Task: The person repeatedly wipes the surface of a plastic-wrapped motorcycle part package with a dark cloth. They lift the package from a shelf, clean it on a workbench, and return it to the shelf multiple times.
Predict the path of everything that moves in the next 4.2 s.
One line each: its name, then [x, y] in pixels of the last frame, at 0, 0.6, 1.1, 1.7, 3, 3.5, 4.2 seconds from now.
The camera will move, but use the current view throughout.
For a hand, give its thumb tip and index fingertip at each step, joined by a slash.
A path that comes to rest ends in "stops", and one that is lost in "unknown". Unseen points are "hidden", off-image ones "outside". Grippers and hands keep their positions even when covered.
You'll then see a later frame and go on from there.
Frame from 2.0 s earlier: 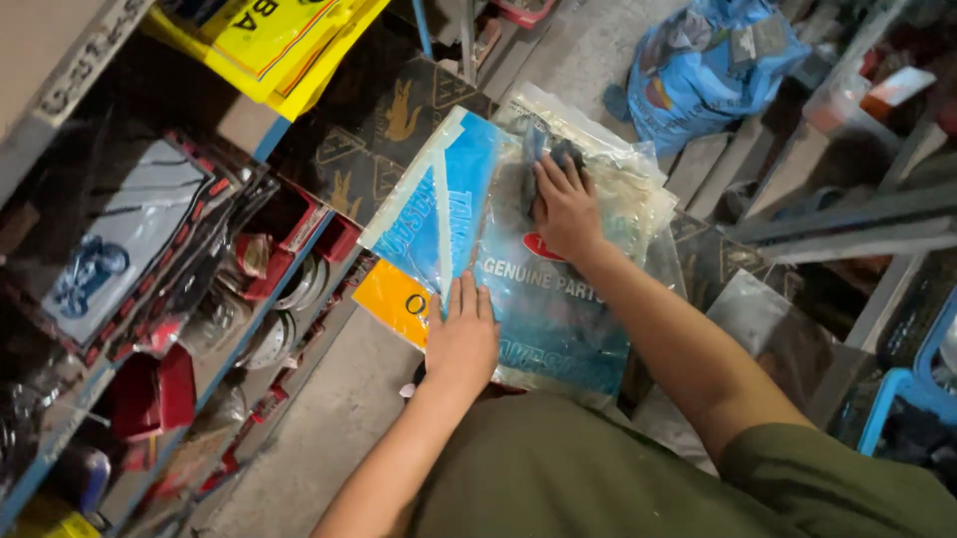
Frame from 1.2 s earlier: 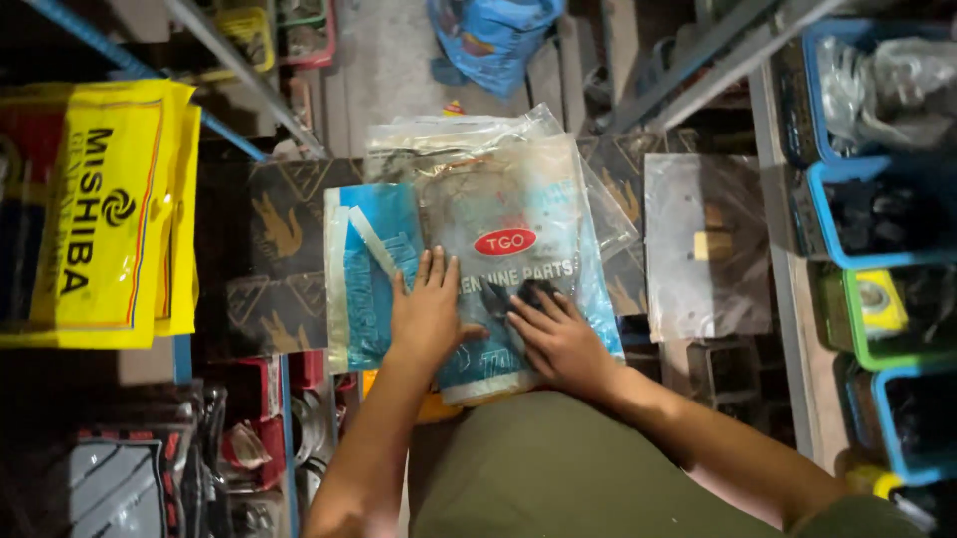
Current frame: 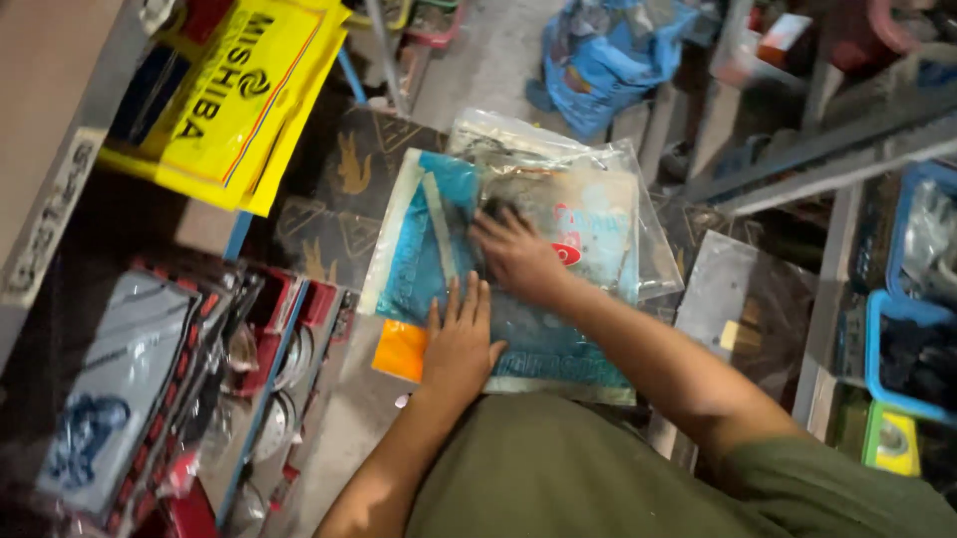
dark wiping cloth: [498, 218] [516, 228] [584, 155] [589, 343] [522, 249] [280, 488] [280, 488]
TGO plastic package with gray-brown part: [556, 276] [570, 279] [570, 274] [560, 294] [358, 317] [155, 514] outside
left hand: [501, 349]/[483, 286] [517, 348]/[497, 309] [529, 340]/[502, 307] [515, 298]/[484, 242] [317, 413]/[276, 385] outside outside
right hand: [490, 260]/[469, 230] [500, 273]/[486, 236] [560, 195]/[555, 157] [561, 389]/[549, 360] [531, 251]/[512, 208] [299, 397]/[284, 389] outside

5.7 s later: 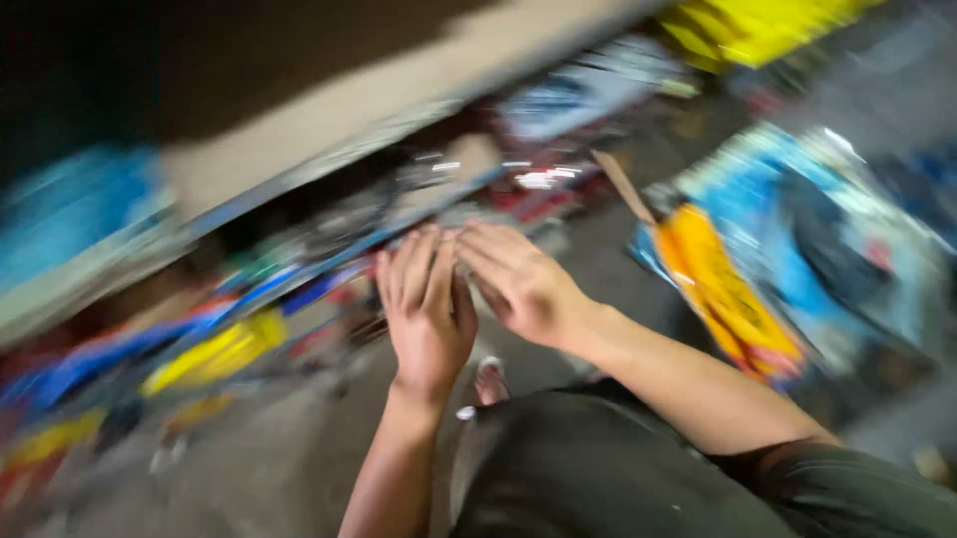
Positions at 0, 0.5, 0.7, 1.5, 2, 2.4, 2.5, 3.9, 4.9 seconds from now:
dark wiping cloth: [830, 247] outside outside outside [814, 228] [946, 299] [909, 283] [954, 338] [824, 333]
TGO plastic package with black ring: [852, 276] [852, 276] [897, 356] [810, 335] [790, 342] [794, 339] [793, 339] [847, 386] [795, 340]
left hand: [460, 277]/[454, 239] [803, 347]/[810, 316] [791, 352]/[793, 294] [718, 320]/[714, 293] [697, 316]/[697, 306] [702, 321]/[702, 307] [697, 322]/[697, 309] [767, 395]/[753, 389] [700, 314]/[703, 307]
right hand: [469, 279]/[453, 251] [840, 360]/[870, 331] [829, 345]/[849, 317] [837, 330]/[853, 334] [717, 273]/[721, 237] [897, 290]/[923, 286] [838, 287]/[840, 266] [846, 351]/[852, 328] [745, 354]/[757, 333]

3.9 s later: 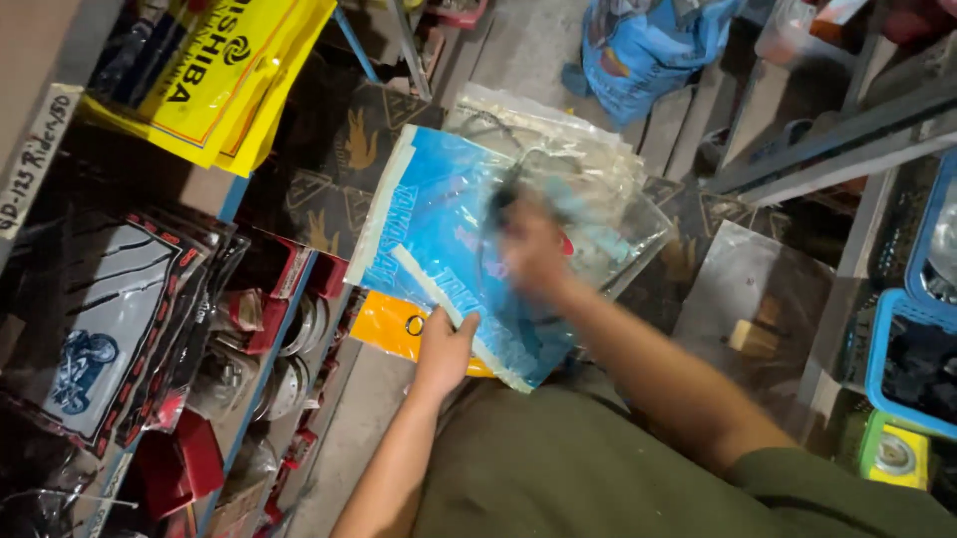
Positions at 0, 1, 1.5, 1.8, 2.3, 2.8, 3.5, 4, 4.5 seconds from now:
dark wiping cloth: [516, 209] [426, 273] [411, 294] [507, 214] [356, 262] [487, 205] [505, 156] [499, 223] [395, 288]
TGO plastic package with black ring: [531, 262] [472, 252] [475, 251] [474, 259] [485, 251] [485, 259] [489, 257] [467, 255] [475, 241]
left hand: [470, 320]/[464, 318] [379, 292]/[384, 279] [385, 298]/[389, 282] [391, 304]/[396, 288] [411, 322]/[408, 296] [417, 328]/[411, 311] [426, 332]/[418, 300] [392, 312]/[397, 297] [405, 286]/[412, 303]
right hand: [504, 240]/[499, 217] [439, 295]/[433, 273] [416, 312]/[422, 295] [486, 231]/[495, 208] [364, 287]/[356, 272] [496, 217]/[480, 185] [502, 156]/[507, 128] [502, 250]/[493, 220] [419, 322]/[416, 285]

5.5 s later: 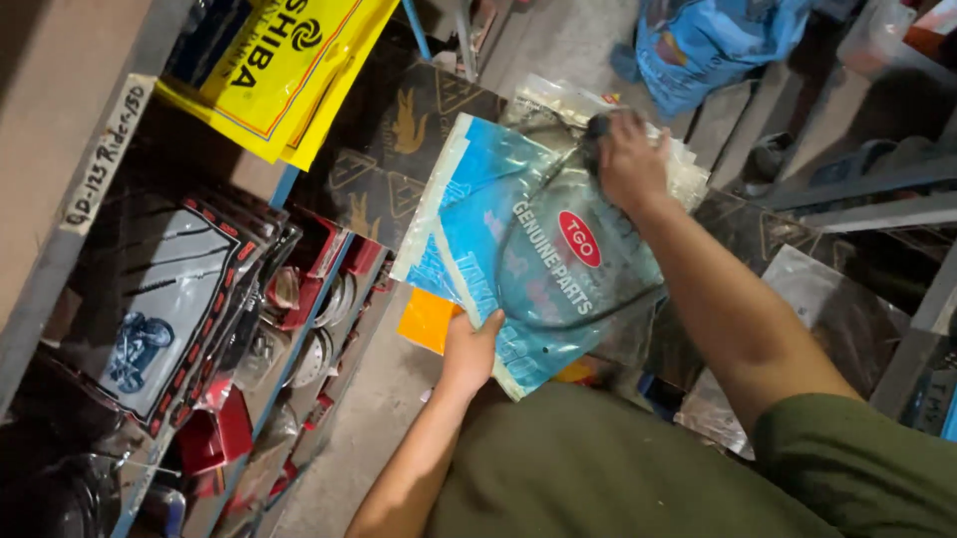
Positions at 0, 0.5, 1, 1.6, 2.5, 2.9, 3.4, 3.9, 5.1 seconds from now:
dark wiping cloth: [606, 139] [527, 239] [507, 293] [599, 241] [435, 244] [624, 142] [582, 209] [503, 295] [526, 150]
TGO plastic package with black ring: [561, 262] [551, 255] [539, 236] [537, 239] [545, 253] [559, 255] [543, 235] [534, 225] [542, 245]
left hand: [497, 314]/[500, 316] [497, 321]/[497, 315] [475, 278]/[487, 292] [480, 295]/[484, 305] [473, 318]/[482, 296] [504, 304]/[488, 296] [479, 261]/[467, 280] [469, 265]/[479, 278] [482, 290]/[482, 283]
right hand: [595, 153]/[602, 122] [527, 255]/[519, 223] [487, 306]/[498, 270] [557, 259]/[568, 231] [436, 269]/[427, 242] [606, 157]/[617, 126] [565, 247]/[567, 208] [510, 309]/[507, 274] [511, 183]/[513, 150]

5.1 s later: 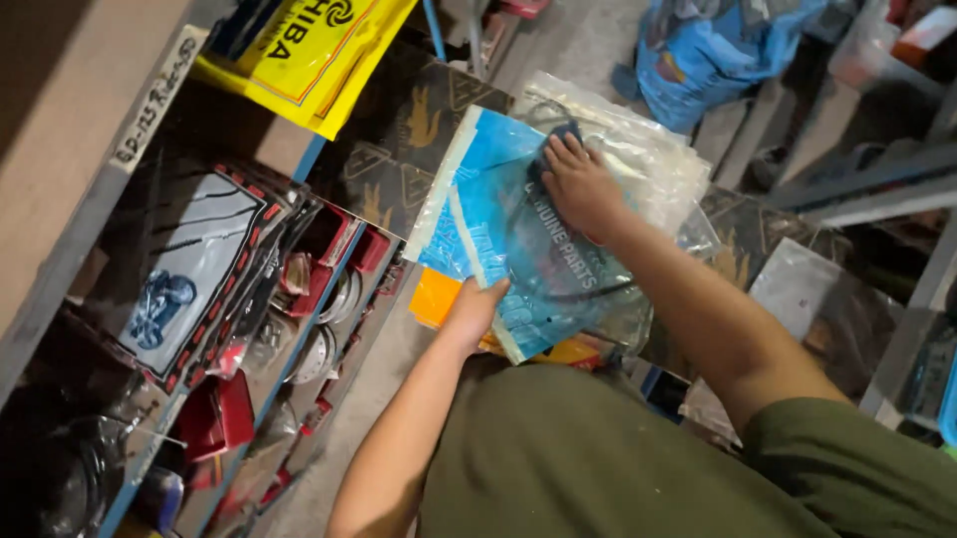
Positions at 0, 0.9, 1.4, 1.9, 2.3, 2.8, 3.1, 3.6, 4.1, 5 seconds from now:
dark wiping cloth: [556, 149] [466, 224] [636, 191] [692, 243] [572, 275] [704, 202] [492, 238] [469, 212] [570, 156] [499, 282]
TGO plastic package with black ring: [568, 242] [577, 240] [569, 237] [571, 226] [569, 216] [592, 194] [559, 245] [542, 245] [535, 237] [544, 225]
left hand: [509, 284]/[507, 279] [506, 296]/[512, 286] [511, 278]/[508, 292] [502, 284]/[486, 245] [490, 280]/[525, 260] [522, 172]/[532, 204] [457, 257]/[470, 267] [441, 255]/[453, 272] [466, 269]/[467, 275] [493, 316]/[497, 305]
right hand: [540, 180]/[542, 149] [466, 256]/[457, 227] [625, 205]/[638, 183] [679, 254]/[691, 234] [567, 301]/[558, 281] [698, 231]/[704, 204] [499, 272]/[484, 245] [479, 242]/[472, 210] [560, 185]/[557, 162] [511, 293]/[503, 269]

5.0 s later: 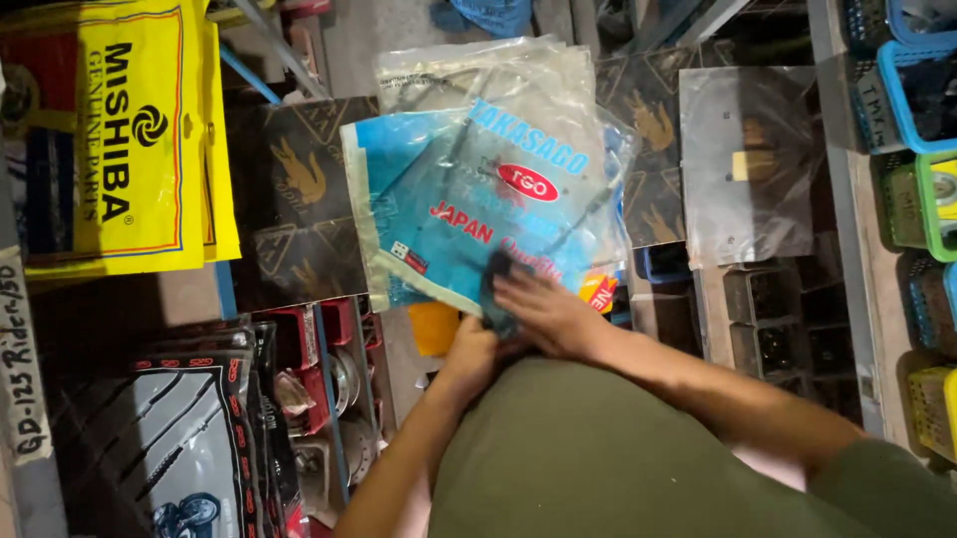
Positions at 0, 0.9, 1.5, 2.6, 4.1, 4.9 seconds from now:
dark wiping cloth: [504, 291] [501, 188] [415, 255] [517, 295] [564, 130] [607, 157]
TGO plastic package with black ring: [505, 212] [516, 210] [526, 200] [525, 201] [507, 193] [511, 196]
left hand: [518, 323]/[513, 310] [524, 310]/[511, 288] [508, 313]/[510, 290] [478, 310]/[486, 304] [505, 285]/[501, 303] [507, 290]/[502, 298]
right hand: [521, 293]/[499, 278] [514, 214]/[487, 199] [438, 284]/[407, 272] [536, 312]/[506, 302] [565, 173]/[555, 144] [600, 186]/[605, 164]

